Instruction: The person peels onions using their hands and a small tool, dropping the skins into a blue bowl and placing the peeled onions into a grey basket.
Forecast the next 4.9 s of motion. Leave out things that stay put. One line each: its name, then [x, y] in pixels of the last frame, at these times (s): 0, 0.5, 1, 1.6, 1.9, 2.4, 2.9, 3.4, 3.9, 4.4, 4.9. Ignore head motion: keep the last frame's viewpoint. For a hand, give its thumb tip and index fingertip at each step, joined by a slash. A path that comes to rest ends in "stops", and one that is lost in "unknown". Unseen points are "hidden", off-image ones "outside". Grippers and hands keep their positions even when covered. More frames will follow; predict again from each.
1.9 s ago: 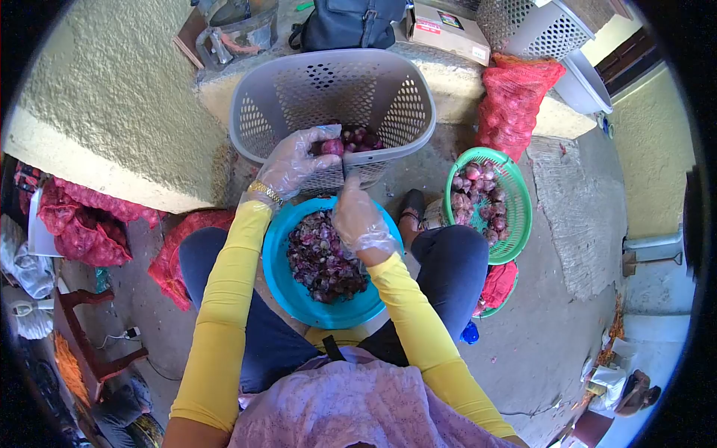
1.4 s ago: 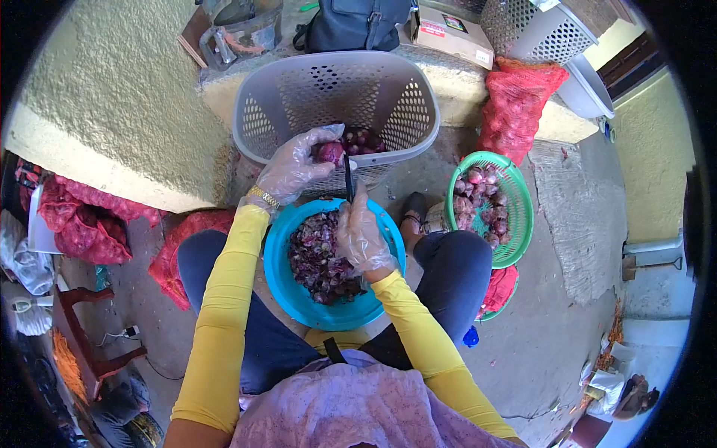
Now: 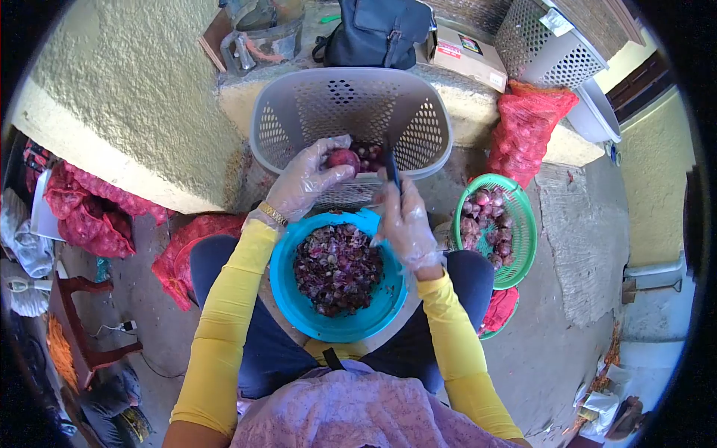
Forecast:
red onion: [343, 162] [346, 170] [344, 167] [341, 166] [340, 169] [330, 164] [325, 123] [315, 118] [328, 130] [333, 114] [335, 118]
small blue-handled knife: [393, 170] [367, 198] [360, 195] [354, 197] [353, 200] [377, 226] [373, 115] [374, 110] [366, 123] [386, 106] [390, 105]
left hand: [350, 171]/[348, 145] [350, 182]/[350, 157] [351, 179]/[348, 153] [345, 178]/[344, 152] [344, 180]/[345, 153] [336, 179]/[341, 143] [318, 128]/[331, 99] [325, 136]/[321, 97] [336, 157]/[329, 113] [334, 137]/[332, 93] [338, 142]/[335, 94]
right hand: [385, 188]/[383, 182] [367, 222]/[372, 220] [357, 216]/[365, 213] [342, 224]/[359, 205] [341, 228]/[357, 207] [368, 256]/[372, 241] [375, 134]/[369, 140] [367, 125]/[359, 126] [344, 139]/[346, 132] [384, 115]/[365, 116] [391, 122]/[373, 117]

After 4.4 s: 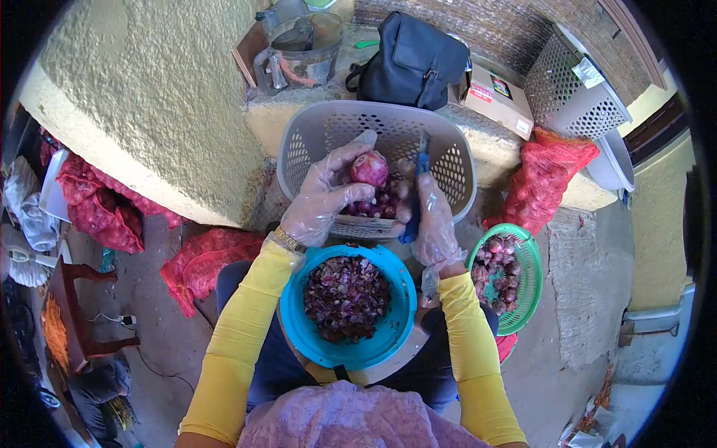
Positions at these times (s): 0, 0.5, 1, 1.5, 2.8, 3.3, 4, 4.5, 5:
red onion: [370, 169] [372, 175] [372, 174] [372, 176] [382, 190] [384, 197] [386, 200] stops
small blue-handled knife: [422, 166] [427, 166] [425, 174] [421, 169] [417, 205] [416, 208] stops
left hand: [369, 194]/[371, 145] [373, 201]/[375, 148] [373, 188]/[376, 148] [369, 181]/[373, 150] [371, 182]/[388, 163] [375, 188]/[392, 176] [376, 188]/[393, 174] [379, 198]/[391, 178] [380, 199]/[391, 181]
right hand: [419, 176]/[400, 171] [425, 184]/[408, 175] [423, 186]/[411, 174] [428, 184]/[415, 197] [395, 212]/[408, 207] [393, 218]/[413, 214] [394, 221]/[411, 220] [394, 221]/[414, 215] [392, 225]/[416, 216]

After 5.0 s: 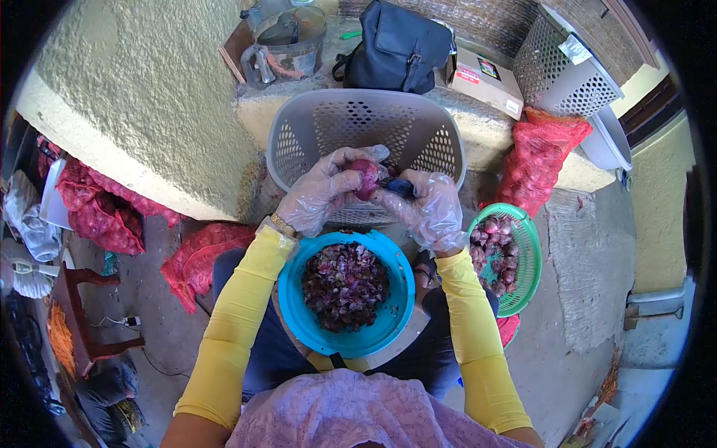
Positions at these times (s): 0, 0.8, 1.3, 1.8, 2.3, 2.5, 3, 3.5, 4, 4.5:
small blue-handled knife: [399, 187] [396, 188] [398, 188] [395, 189] [386, 203] [383, 206] [392, 198] [398, 184] [390, 195] [364, 228]
left hand: [360, 174]/[372, 158] [361, 175]/[374, 156] [360, 173]/[372, 153] [362, 178]/[371, 154] [363, 178]/[369, 153] [366, 177]/[370, 153] [350, 160]/[361, 145] [364, 173]/[375, 156] [367, 173]/[374, 158] [349, 156]/[367, 146]
right hand: [376, 201]/[400, 192] [378, 196]/[396, 189] [379, 198]/[399, 193] [373, 200]/[390, 192] [371, 214]/[385, 202] [368, 217]/[386, 206] [364, 219]/[388, 205] [375, 199]/[393, 186] [373, 202]/[388, 198] [355, 245]/[381, 228]

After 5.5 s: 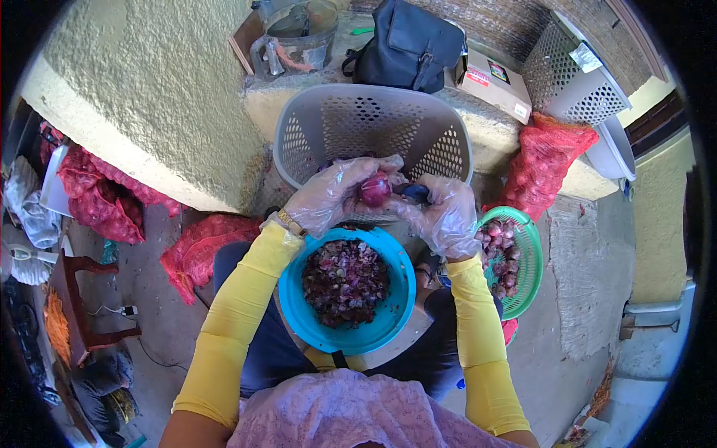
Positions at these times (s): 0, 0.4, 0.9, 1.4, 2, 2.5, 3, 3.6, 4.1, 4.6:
red onion: [374, 189] [371, 196] [371, 195] [372, 189] [371, 187] [372, 186] [361, 173] [375, 182] [371, 187] [363, 179]
small blue-handled knife: [413, 192] [404, 196] [400, 200] [402, 192] [397, 195] [392, 200] [402, 192] [401, 190] [392, 196] [375, 225]
left hand: [371, 159]/[397, 167] [374, 170]/[396, 172] [376, 175]/[394, 172] [372, 166]/[387, 168] [372, 167]/[384, 166] [372, 164]/[380, 164] [356, 149]/[373, 148] [366, 160]/[387, 159] [370, 168]/[381, 167] [357, 154]/[373, 156]
right hand: [386, 208]/[411, 192] [380, 213]/[398, 189] [381, 212]/[397, 198] [379, 215]/[405, 196] [381, 204]/[399, 197] [379, 210]/[394, 201] [382, 210]/[404, 197] [383, 199]/[404, 188] [378, 207]/[403, 202] [366, 240]/[395, 224]

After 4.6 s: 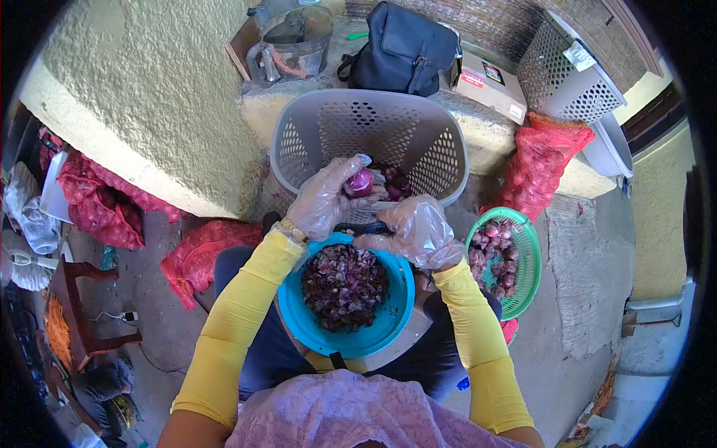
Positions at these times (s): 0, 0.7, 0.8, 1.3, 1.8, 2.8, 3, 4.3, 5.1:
red onion: [358, 183] [361, 178] [364, 180] [366, 190] [367, 200] [367, 199] [368, 199] [375, 180] [376, 185]
small blue-handled knife: [371, 227] [378, 231] [377, 226] [400, 197] [398, 199] [398, 200] [399, 201] [408, 188] [405, 190]
left hand: [352, 158]/[368, 160] [359, 167]/[370, 157] [359, 163]/[373, 157] [362, 167]/[387, 166] [371, 183]/[397, 174] [371, 183]/[397, 173] [373, 184]/[397, 174] [373, 173]/[380, 158] [386, 194]/[383, 172]
right hand: [362, 243]/[391, 227] [367, 255]/[391, 227] [364, 252]/[390, 224] [374, 221]/[393, 196] [374, 219]/[391, 192] [376, 216]/[390, 193] [379, 216]/[391, 195] [383, 194]/[381, 176] [389, 201]/[384, 183]

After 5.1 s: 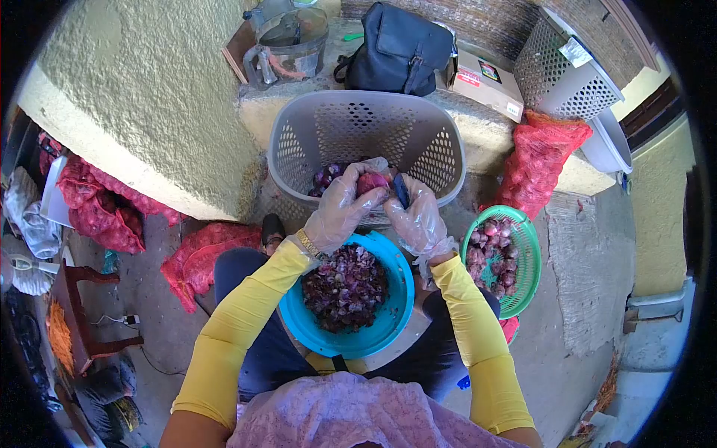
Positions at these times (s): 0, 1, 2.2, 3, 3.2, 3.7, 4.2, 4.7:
red onion: [372, 185] [369, 184] [349, 159] [368, 173] [369, 176] [370, 177] [365, 171] [372, 180]
small blue-handled knife: [401, 189] [403, 189] [426, 191] [398, 185] [400, 185] [417, 178] [409, 180] [397, 185]
left hand: [382, 194]/[379, 172] [378, 192]/[378, 165] [351, 160]/[352, 134] [366, 173]/[365, 150] [370, 177]/[368, 152] [364, 170]/[372, 153] [364, 170]/[370, 148] [377, 188]/[381, 156]
right hand: [385, 200]/[380, 183] [387, 194]/[379, 191] [392, 194]/[383, 187] [376, 191]/[374, 166] [385, 188]/[376, 172] [393, 184]/[384, 172] [384, 182]/[378, 172] [381, 197]/[379, 177]

